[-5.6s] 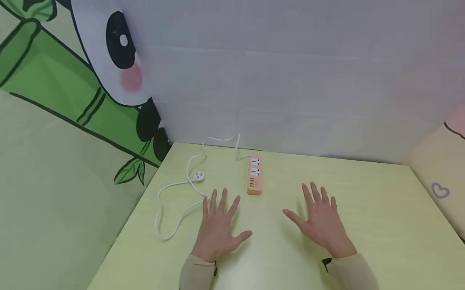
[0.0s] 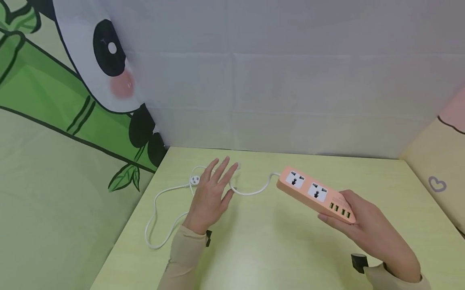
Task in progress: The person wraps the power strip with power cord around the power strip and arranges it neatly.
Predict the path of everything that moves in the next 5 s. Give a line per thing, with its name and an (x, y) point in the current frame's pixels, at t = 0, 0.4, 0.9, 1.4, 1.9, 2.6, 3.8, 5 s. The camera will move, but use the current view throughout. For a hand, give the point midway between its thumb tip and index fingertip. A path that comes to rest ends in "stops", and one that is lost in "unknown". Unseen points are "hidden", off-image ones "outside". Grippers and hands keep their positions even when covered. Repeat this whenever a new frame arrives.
orange power strip with white cord: (316, 194) (317, 194) (314, 196) (306, 199) (298, 202) (300, 205) (297, 207) (295, 208)
left hand: (229, 177) (228, 176) (228, 180) (230, 182) (235, 183) (240, 182) (251, 185) (252, 181)
right hand: (319, 209) (319, 209) (316, 211) (309, 213) (301, 216) (303, 218) (298, 216) (296, 217)

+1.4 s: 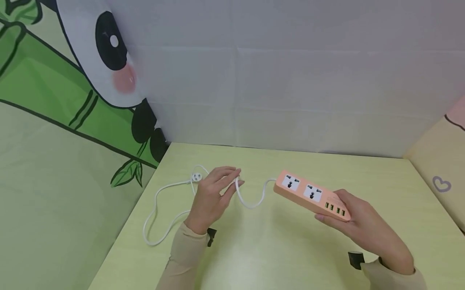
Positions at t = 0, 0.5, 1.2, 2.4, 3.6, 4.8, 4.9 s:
orange power strip with white cord: (312, 195) (304, 199) (306, 202) (302, 203) (301, 204) (306, 200) (306, 199)
left hand: (235, 179) (241, 179) (245, 178) (256, 182) (258, 177) (252, 186) (251, 187)
right hand: (314, 210) (307, 212) (308, 214) (303, 212) (301, 213) (306, 209) (307, 208)

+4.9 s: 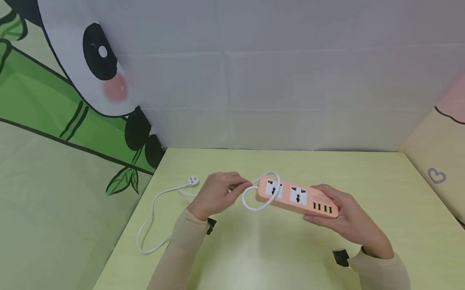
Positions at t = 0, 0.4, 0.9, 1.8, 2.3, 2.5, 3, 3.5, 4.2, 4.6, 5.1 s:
orange power strip with white cord: (298, 197) (300, 193) (301, 189) (302, 184) (300, 182) (301, 181) (301, 181) (302, 178) stops
left hand: (244, 187) (239, 190) (244, 194) (247, 200) (246, 204) (245, 204) (244, 209) (238, 206) stops
right hand: (298, 206) (301, 203) (300, 198) (301, 193) (300, 192) (301, 191) (301, 192) (303, 190) stops

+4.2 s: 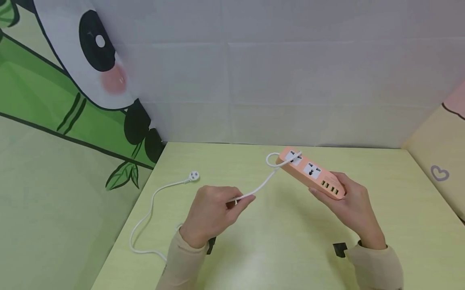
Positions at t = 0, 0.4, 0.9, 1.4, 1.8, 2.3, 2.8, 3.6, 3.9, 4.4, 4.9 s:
orange power strip with white cord: (312, 172) (313, 171) (311, 173) (312, 173) (310, 175) (309, 180) (307, 183) (305, 185) (301, 189) (297, 194) (296, 198)
left hand: (242, 203) (239, 204) (241, 203) (243, 209) (247, 211) (253, 199) (255, 191) (258, 183) (259, 174) (264, 163) (259, 155)
right hand: (311, 184) (313, 183) (311, 185) (311, 184) (308, 185) (306, 189) (304, 194) (302, 196) (300, 198) (295, 202) (295, 206)

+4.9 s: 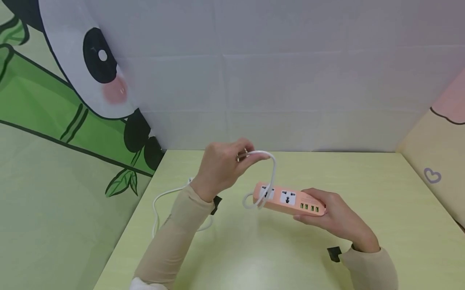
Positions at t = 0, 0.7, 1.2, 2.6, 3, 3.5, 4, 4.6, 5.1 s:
orange power strip with white cord: (288, 199) (287, 202) (285, 207) (291, 203) (295, 200) (300, 193) (305, 187) stops
left hand: (251, 158) (251, 149) (248, 156) (247, 180) (245, 187) (249, 188) (253, 196) (252, 208) (250, 213)
right hand: (288, 208) (287, 210) (286, 212) (293, 210) (296, 207) (301, 199) (305, 195) stops

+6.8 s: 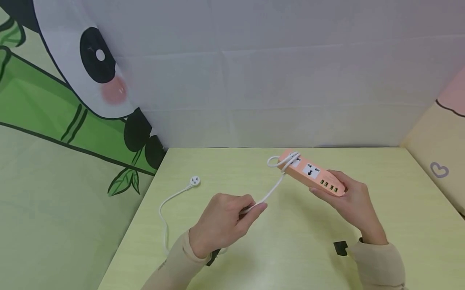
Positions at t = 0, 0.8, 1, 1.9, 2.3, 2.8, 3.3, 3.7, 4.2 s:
orange power strip with white cord: (311, 172) (307, 177) (305, 180) (299, 191) (295, 198) (291, 207) (289, 210) (291, 213) (295, 212)
left hand: (248, 213) (254, 196) (255, 191) (263, 173) (263, 167) (255, 165) (257, 167) (259, 170) (260, 173)
right hand: (310, 182) (307, 185) (304, 187) (299, 196) (295, 205) (293, 214) (291, 216) (292, 216) (297, 215)

